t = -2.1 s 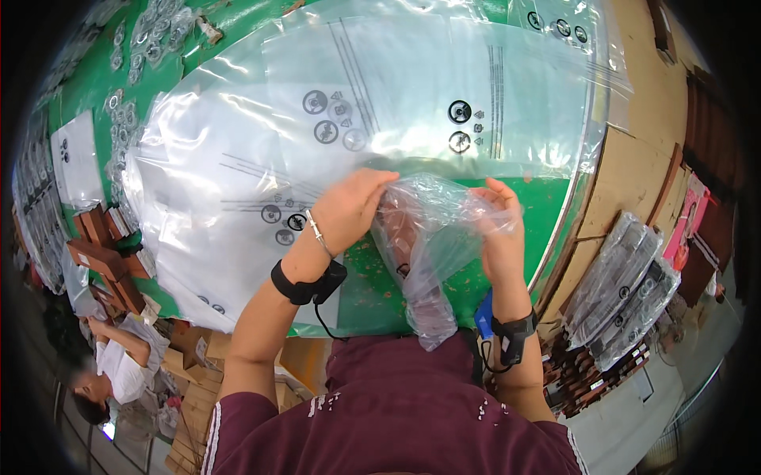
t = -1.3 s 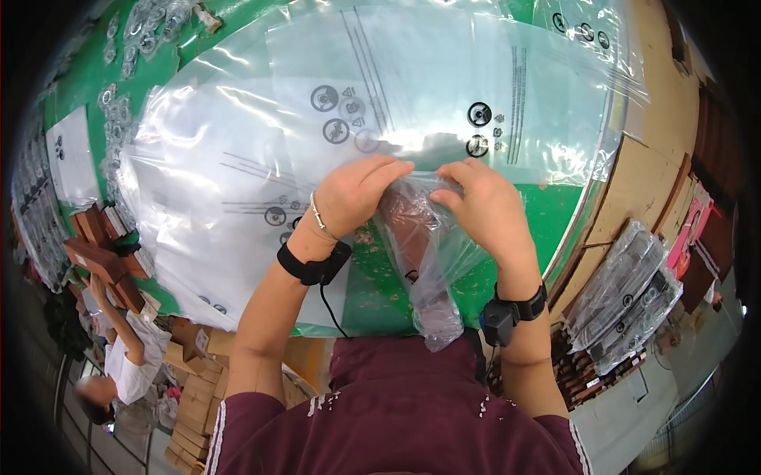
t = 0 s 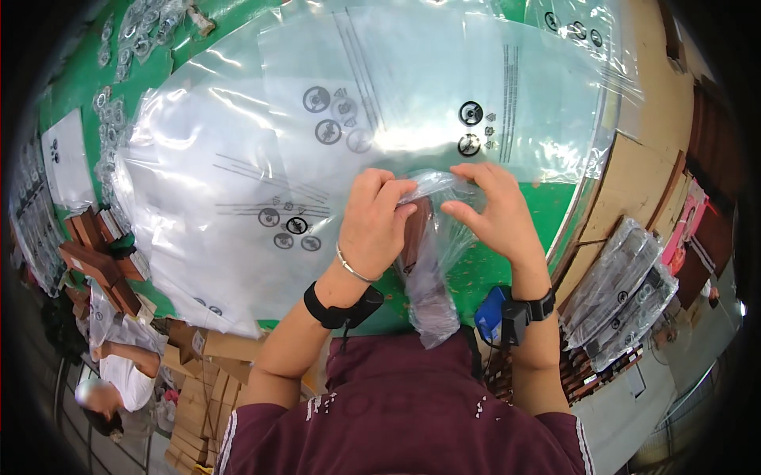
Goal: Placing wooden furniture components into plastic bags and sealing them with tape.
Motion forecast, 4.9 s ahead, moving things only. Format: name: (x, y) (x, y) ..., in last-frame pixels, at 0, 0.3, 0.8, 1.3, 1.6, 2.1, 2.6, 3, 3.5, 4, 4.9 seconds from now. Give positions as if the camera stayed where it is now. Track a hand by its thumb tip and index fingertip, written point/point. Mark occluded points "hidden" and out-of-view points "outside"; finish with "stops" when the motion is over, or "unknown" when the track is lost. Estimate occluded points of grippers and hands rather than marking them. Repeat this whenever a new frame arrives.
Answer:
wooden piece in clear plastic bag: (426, 255) (430, 258) (434, 261) (431, 259) (432, 261) (435, 266) (415, 252) (414, 247) (419, 273) (417, 380) outside
left hand: (407, 207)/(409, 184) (402, 206)/(406, 187) (403, 209)/(410, 189) (398, 208)/(417, 175) (396, 212)/(427, 195) (401, 205)/(423, 192) (399, 206)/(396, 186) (378, 228)/(385, 194) (354, 202)/(360, 194) (336, 335)/(348, 328) outside
right hand: (457, 196)/(464, 178) (477, 191)/(482, 182) (521, 180)/(502, 172) (463, 188)/(465, 180) (463, 203)/(463, 193) (448, 207)/(453, 189) (391, 237)/(392, 233) (392, 232)/(385, 222) (413, 247)/(453, 194) (409, 384)/(410, 328) outside/(402, 466)

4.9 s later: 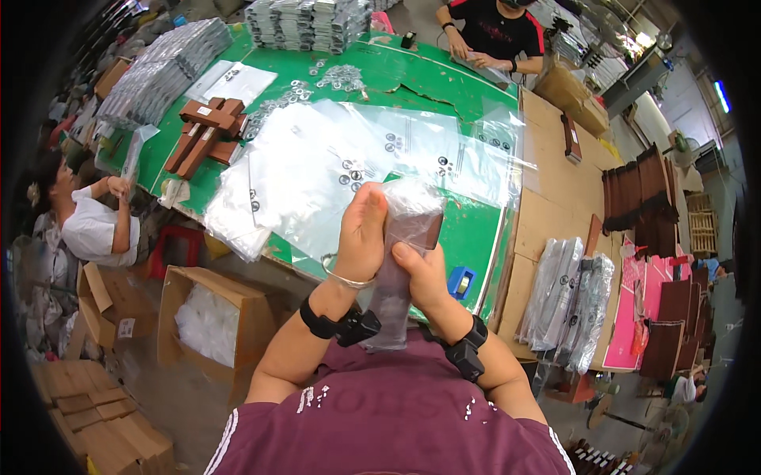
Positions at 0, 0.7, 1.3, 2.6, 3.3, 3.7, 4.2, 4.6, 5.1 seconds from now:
wooden piece in clear plastic bag: (398, 261) (405, 284) (434, 281) (451, 286) (464, 295) (450, 285) (414, 249) (401, 251) (384, 241)
left hand: (379, 190)/(393, 197) (421, 212)/(436, 213) (452, 210)/(435, 206) (485, 295)/(457, 270) (457, 322)/(467, 251) (444, 299)/(457, 249) (404, 228)/(431, 236) (395, 217)/(414, 220) (371, 213)/(386, 194)
right hand: (394, 246)/(393, 218) (465, 268)/(389, 255) (453, 241)/(468, 213) (485, 236)/(487, 233) (465, 262)/(477, 256) (453, 258)/(449, 254) (442, 247)/(442, 225) (419, 225)/(427, 221) (412, 217)/(415, 208)

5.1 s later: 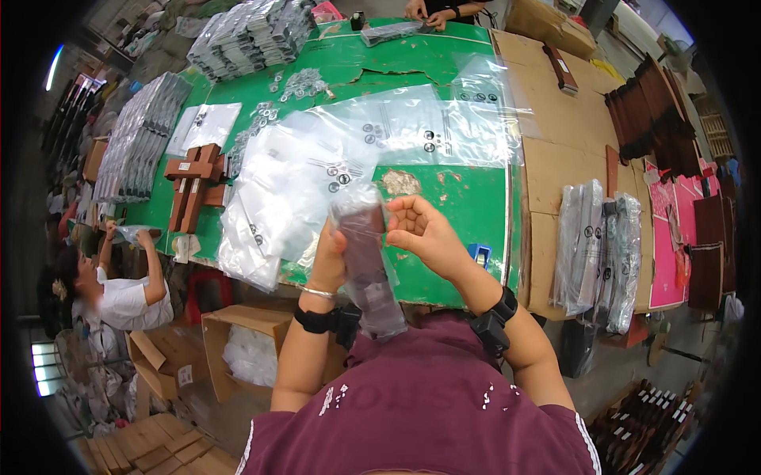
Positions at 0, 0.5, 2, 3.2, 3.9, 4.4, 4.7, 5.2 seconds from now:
wooden piece in clear plastic bag: (367, 259) (367, 265) (397, 272) (373, 260) (362, 264) (368, 247) (367, 244) (373, 242)
left hand: (341, 239)/(362, 204) (317, 249)/(352, 184) (396, 260)/(418, 227) (352, 238)/(378, 211) (330, 225)/(357, 210) (337, 205)/(355, 196) (319, 199)/(334, 183) (379, 209)/(341, 178)
right hand: (385, 229)/(391, 214) (393, 192)/(386, 185) (398, 207)/(408, 206) (390, 224)/(379, 206) (390, 235)/(388, 237) (375, 225)/(379, 225) (360, 233)/(367, 228) (377, 225)/(371, 205)

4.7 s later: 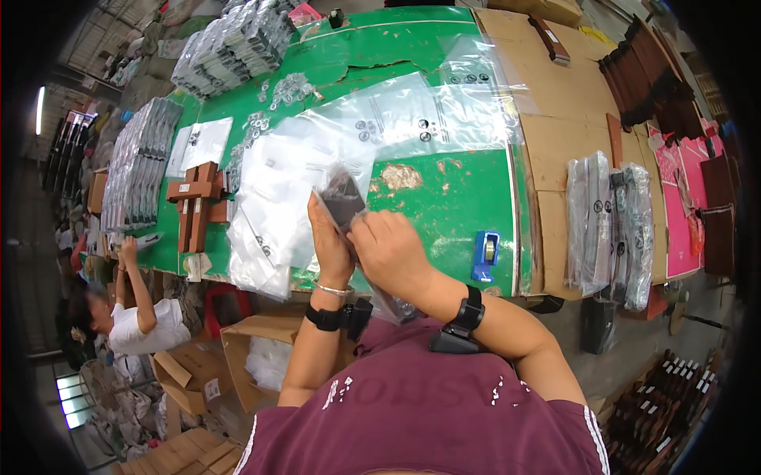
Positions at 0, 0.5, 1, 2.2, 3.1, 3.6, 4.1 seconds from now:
wooden piece in clear plastic bag: (366, 247) (372, 244) (344, 254) (370, 256) (385, 236) (398, 236) (396, 235)
strip of clear tape: hidden hidden hidden hidden (482, 268) (478, 293) (467, 298)
left hand: (313, 207)/(327, 189) (374, 210)/(333, 182) (298, 185)/(345, 193) (355, 180)/(383, 203) (394, 164)/(410, 193) (420, 166)/(429, 195) (418, 164)/(428, 194)
right hand: (357, 238)/(363, 231) (373, 227)/(365, 207) (496, 233)/(499, 222) (485, 268)/(497, 258) (482, 268)/(499, 266) (478, 293)/(478, 297) (470, 300)/(467, 306)

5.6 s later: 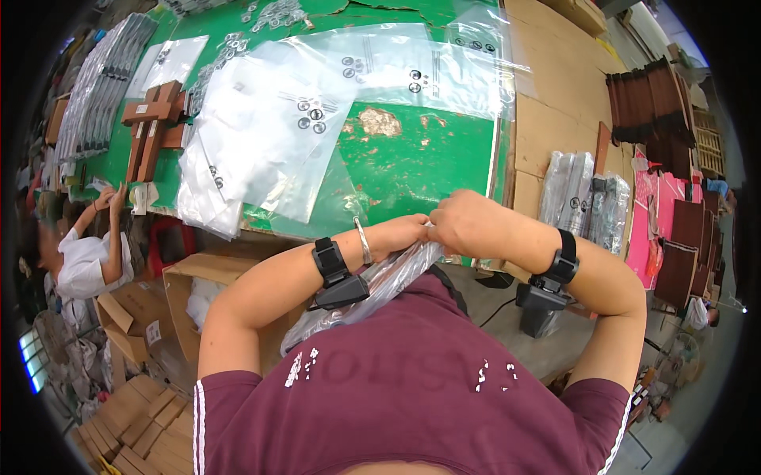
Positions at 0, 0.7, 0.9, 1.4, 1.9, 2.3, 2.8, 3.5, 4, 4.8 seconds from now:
wooden piece in clear plastic bag: (383, 279) (387, 282) (390, 282) (391, 286) (394, 294) (397, 296) (396, 300) (396, 239) (438, 221) (560, 241)
left hand: (440, 235)/(445, 231) (451, 240)/(455, 244) (454, 245)/(462, 239) (450, 237)/(457, 247) (458, 283)/(462, 268) (457, 288)/(458, 256) (453, 287)/(454, 250) (437, 206)/(438, 155) (450, 171)/(461, 170) (565, 174)/(554, 165)
right hand: (446, 247)/(445, 240) (453, 238)/(456, 238) (459, 245)/(461, 246) (456, 249)/(456, 244) (461, 264)/(458, 257) (461, 259)/(448, 248) (460, 261)/(451, 248) (436, 222)/(451, 162) (441, 201)/(452, 171) (557, 302)/(536, 273)

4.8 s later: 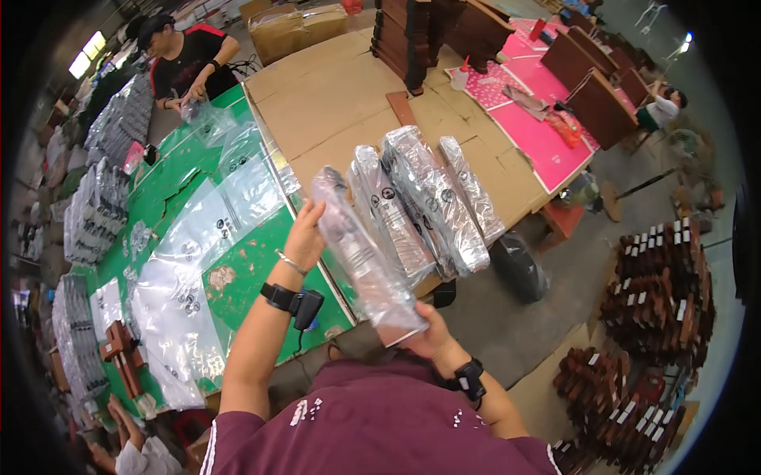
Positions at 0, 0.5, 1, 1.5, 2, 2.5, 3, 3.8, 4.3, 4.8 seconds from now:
wooden piece in clear plastic bag: (366, 255) (382, 219) (392, 215) (385, 218) (385, 216) (385, 216) (385, 216) (396, 231) (414, 250) (425, 242)
wooden piece in clear plastic bag: (472, 188) (472, 188) (472, 188) (466, 182) (476, 176) (387, 201) (402, 207) (426, 227) (451, 240) (462, 229)
stack of bagged wooden pieces: (421, 208) (421, 208) (421, 208) (421, 208) (421, 208) (421, 208) (434, 208) (457, 220) (474, 229) (476, 213)
left hand: (321, 202)/(324, 198) (367, 212)/(369, 209) (376, 214)/(366, 204) (383, 220)/(368, 214) (367, 233)/(354, 232) (402, 210)/(367, 188) (405, 205)/(367, 184) (389, 249)/(390, 250) (408, 270)/(405, 269) (400, 261)/(400, 259)
right hand: (415, 305)/(385, 295) (420, 266)/(401, 269) (428, 299)/(446, 260) (471, 223)/(487, 201) (484, 206)/(494, 192) (416, 267)/(423, 232) (459, 208)/(450, 206) (472, 220)/(455, 237) (478, 221)/(464, 240) (485, 217)/(475, 236)

